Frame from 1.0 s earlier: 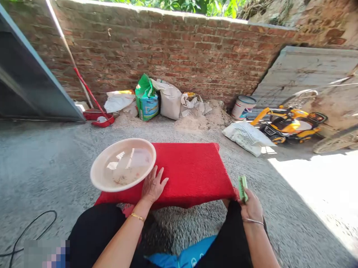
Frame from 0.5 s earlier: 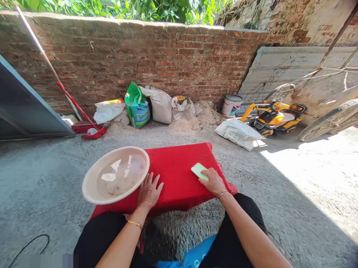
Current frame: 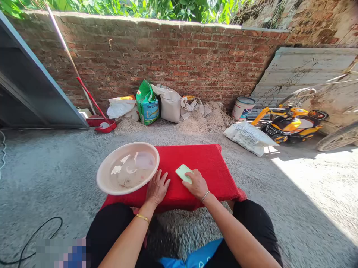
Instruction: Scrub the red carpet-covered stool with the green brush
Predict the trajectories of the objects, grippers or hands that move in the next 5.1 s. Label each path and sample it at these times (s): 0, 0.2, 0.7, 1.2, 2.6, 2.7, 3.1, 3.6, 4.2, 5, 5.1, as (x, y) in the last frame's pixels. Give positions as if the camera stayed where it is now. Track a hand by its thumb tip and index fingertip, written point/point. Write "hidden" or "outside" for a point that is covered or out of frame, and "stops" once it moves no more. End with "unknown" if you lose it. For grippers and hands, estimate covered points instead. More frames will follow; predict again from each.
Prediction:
green scrub brush: (185, 174) (198, 170) (197, 172) (232, 176) (222, 167) (234, 170) (183, 167) (228, 165) (200, 161) (184, 163) (196, 160)
right hand: (184, 181)/(185, 175) (198, 178)/(198, 172) (194, 178)/(196, 174) (226, 179)/(231, 176) (218, 171)/(221, 167) (228, 171)/(233, 169) (182, 174)/(183, 168) (223, 168)/(228, 165) (198, 167)/(200, 161) (184, 170)/(184, 164) (195, 166)/(196, 160)

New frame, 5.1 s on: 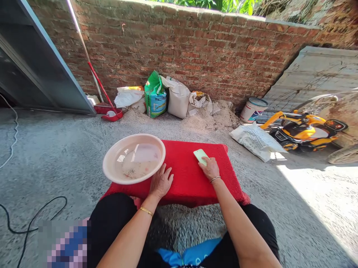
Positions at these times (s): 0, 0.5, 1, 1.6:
green scrub brush: (201, 158) (215, 160) (199, 155) (194, 155)
right hand: (200, 163)/(202, 158) (211, 163)/(215, 160) (198, 161)/(200, 156) (192, 161)/(194, 156)

